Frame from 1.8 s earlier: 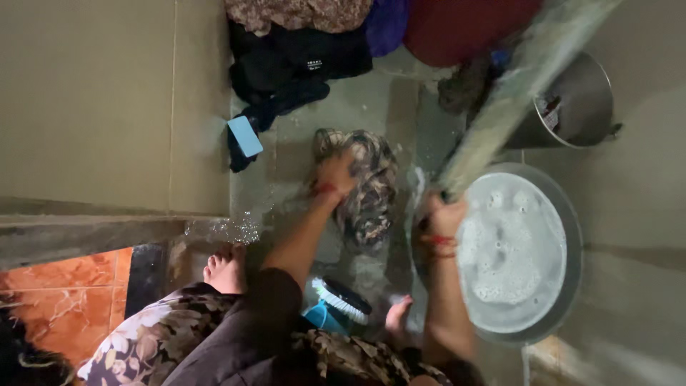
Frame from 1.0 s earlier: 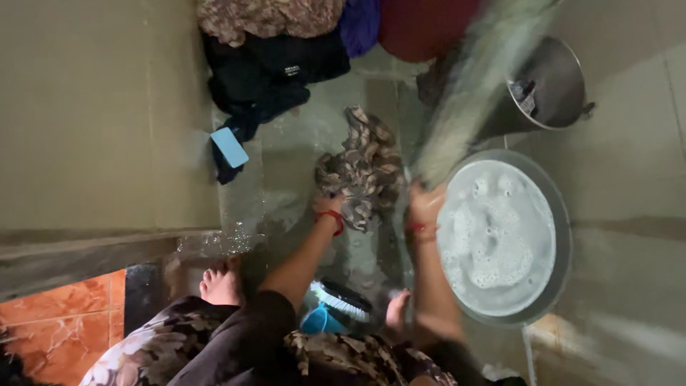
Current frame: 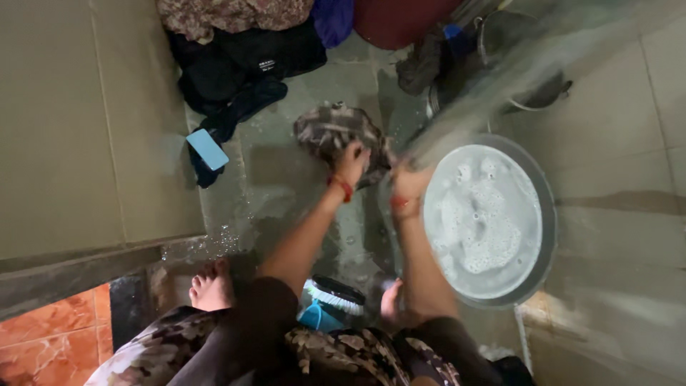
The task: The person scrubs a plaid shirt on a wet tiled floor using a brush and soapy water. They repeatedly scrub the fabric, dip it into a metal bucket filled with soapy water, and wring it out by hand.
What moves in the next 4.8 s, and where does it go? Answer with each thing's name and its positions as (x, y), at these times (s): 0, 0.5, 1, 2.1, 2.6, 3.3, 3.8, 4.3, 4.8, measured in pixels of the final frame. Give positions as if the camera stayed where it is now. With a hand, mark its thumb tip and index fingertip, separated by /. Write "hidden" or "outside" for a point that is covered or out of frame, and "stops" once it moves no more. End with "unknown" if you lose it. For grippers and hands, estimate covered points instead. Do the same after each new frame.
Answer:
brown plaid shirt: (341, 137) (351, 157) stops
wooden washing paddle: (509, 80) (423, 81) (355, 186) (528, 77) (366, 144) (351, 169) (416, 121) (467, 80) (367, 187)
left hand: (367, 151)/(361, 143) (318, 251)/(308, 199) (318, 252)/(309, 199) (315, 250)/(306, 198) (316, 251)/(307, 197) (316, 252)/(307, 198) (317, 249)/(309, 196) (316, 247)/(309, 194) (342, 196)/(323, 190)
right hand: (404, 159)/(407, 160) (398, 166)/(410, 163) (351, 228)/(356, 224) (460, 117)/(472, 119) (364, 208)/(373, 200) (346, 224)/(366, 213) (380, 196)/(400, 189) (423, 130)/(441, 126) (355, 239)/(369, 231)

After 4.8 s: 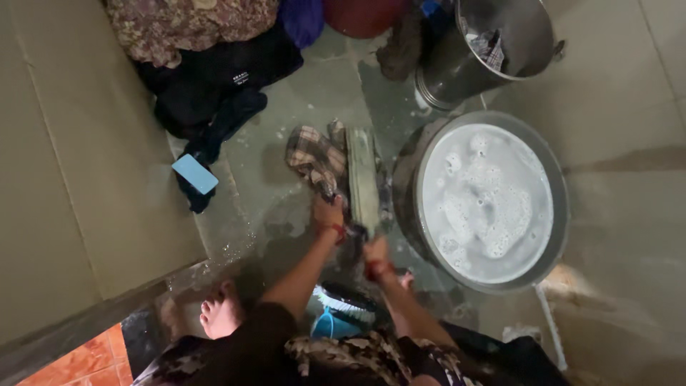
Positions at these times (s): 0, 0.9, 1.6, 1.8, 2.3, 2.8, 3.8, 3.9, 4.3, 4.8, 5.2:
brown plaid shirt: (330, 166) (320, 188) (295, 212) (313, 197) (317, 184) (315, 175) (302, 179) (313, 182) (320, 179) (307, 183) (320, 181)
wooden washing paddle: (362, 182) (368, 75) (323, 129) (440, 57) (337, 132) (346, 198) (338, 131) (400, 56) (325, 184) (531, 72) (317, 181)
left hand: (339, 195)/(319, 191) (282, 155)/(284, 151) (279, 159)/(285, 156) (282, 167)/(283, 164) (318, 198)/(311, 196) (329, 213)/(306, 212) (291, 181)/(292, 186) (281, 173)/(294, 171) (265, 177)/(274, 171) (268, 175)/(282, 174) (256, 179)/(271, 175)
right hand: (357, 238)/(371, 226) (362, 174)/(379, 167) (346, 200)/(355, 187) (373, 136)/(387, 133) (350, 201)/(361, 193) (355, 236)/(363, 232) (352, 215)/(361, 206) (375, 169)/(383, 164) (347, 230)/(352, 218) (378, 146)/(387, 146) (338, 240)/(351, 232)

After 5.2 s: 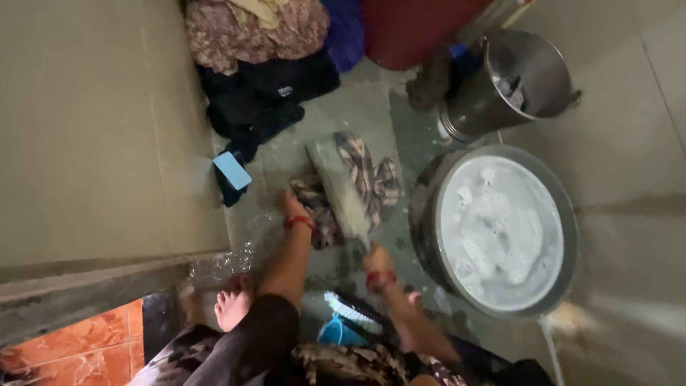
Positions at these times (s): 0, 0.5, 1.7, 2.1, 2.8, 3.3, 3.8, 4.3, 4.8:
wooden washing paddle: (341, 193) (427, 152) (385, 113) (351, 192) (479, 158) (421, 91) (361, 196) (551, 142) (360, 175)
left hand: (285, 185)/(297, 184) (304, 162)/(301, 153) (310, 173)/(320, 171) (295, 191)/(296, 188) (305, 196)/(304, 192) (305, 191)/(307, 188) (312, 196)/(310, 191) stops
right hand: (354, 250)/(366, 245) (380, 203)/(393, 202) (388, 209)/(400, 199) (369, 229)/(370, 225) (400, 172)/(414, 169) (400, 192)/(420, 180) (375, 243)/(387, 236) (432, 154)/(436, 157) (375, 238)/(379, 230)

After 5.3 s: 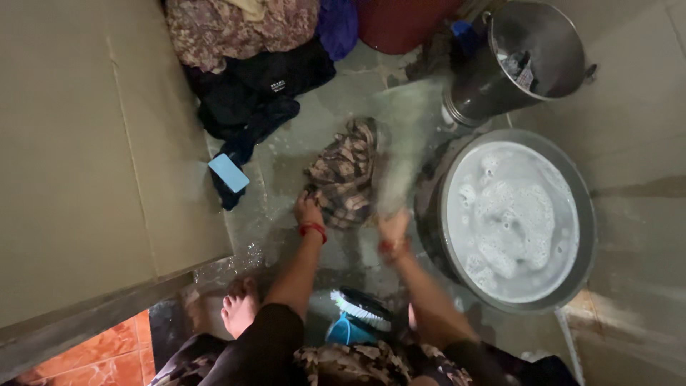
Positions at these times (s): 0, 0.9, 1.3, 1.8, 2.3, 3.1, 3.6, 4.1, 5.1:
brown plaid shirt: (345, 175) (361, 171) (345, 180) (359, 188) (354, 179) (359, 184) (363, 188) (333, 121) (350, 181)
wooden washing paddle: (403, 148) (348, 212) (419, 90) (359, 201) (570, 119) (583, 112) (369, 196) (410, 120) (552, 150)
left hand: (308, 198)/(306, 190) (306, 196)/(308, 189) (306, 192)/(306, 187) (309, 194)/(306, 189) (326, 196)/(306, 189) (339, 201)/(320, 196) (344, 186)/(346, 190) (362, 147)/(354, 144) (318, 184)/(301, 175)
right hand: (381, 209)/(389, 203) (368, 246)/(370, 243) (391, 187)/(395, 179) (360, 248)/(362, 246) (438, 148)/(443, 150) (466, 134)/(471, 143) (351, 252)/(351, 260) (380, 217)/(383, 212) (414, 173)/(422, 168)

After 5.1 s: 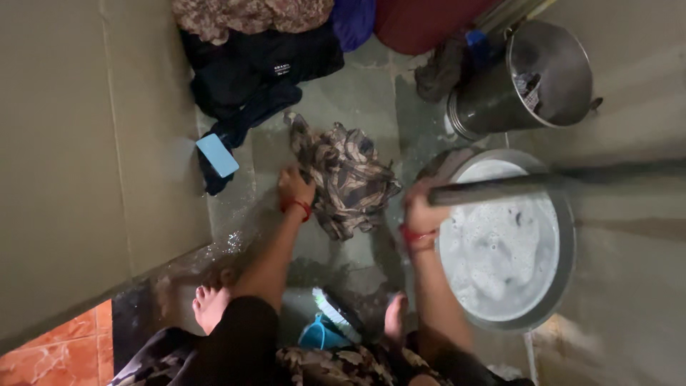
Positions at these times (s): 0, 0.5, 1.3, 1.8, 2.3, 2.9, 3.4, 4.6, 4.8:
brown plaid shirt: (345, 179) (350, 182) (339, 165) (342, 159) (343, 169) (345, 170) (345, 177) (342, 175) (339, 176)
wooden washing paddle: (557, 180) (426, 128) (374, 158) (357, 181) (614, 195) (492, 84) (328, 200) (610, 224) (355, 186)
left hand: (312, 178)/(295, 166) (344, 187)/(329, 184) (311, 167)/(302, 167) (330, 193)/(304, 170) (320, 198)/(304, 178) (318, 197)/(304, 177) (286, 173)/(296, 178) (302, 164)/(306, 168) (307, 157)/(310, 162)
right hand: (417, 182)/(426, 178) (389, 217)/(408, 208) (367, 229)/(375, 226) (366, 228)/(374, 225) (469, 155)/(474, 157) (421, 190)/(427, 183) (350, 247)/(355, 243) (482, 147)/(490, 157) (354, 244)/(361, 244)

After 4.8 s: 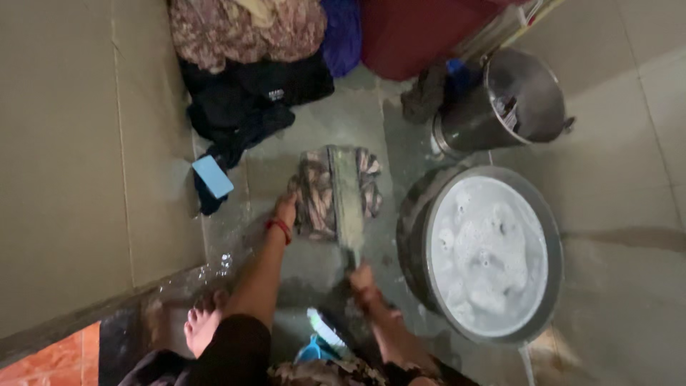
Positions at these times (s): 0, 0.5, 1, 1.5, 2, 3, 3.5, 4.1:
wooden washing paddle: (347, 204) (622, 187) (370, 186) (422, 169) (546, 164) (551, 207) (419, 105) (343, 208)
left hand: (301, 176)/(304, 181) (300, 187)/(299, 190) (299, 190)/(299, 194) (300, 188)/(300, 190) (304, 192)/(297, 189) (299, 187)/(300, 184) (287, 180)/(286, 170) (290, 177)/(288, 168)
right hand: (349, 261)/(356, 260) (516, 154)/(519, 159) (359, 254)/(360, 250) (367, 232)/(370, 233) (424, 195)/(428, 197) (401, 195)/(410, 191) (386, 217)/(390, 214) (342, 267)/(342, 271)

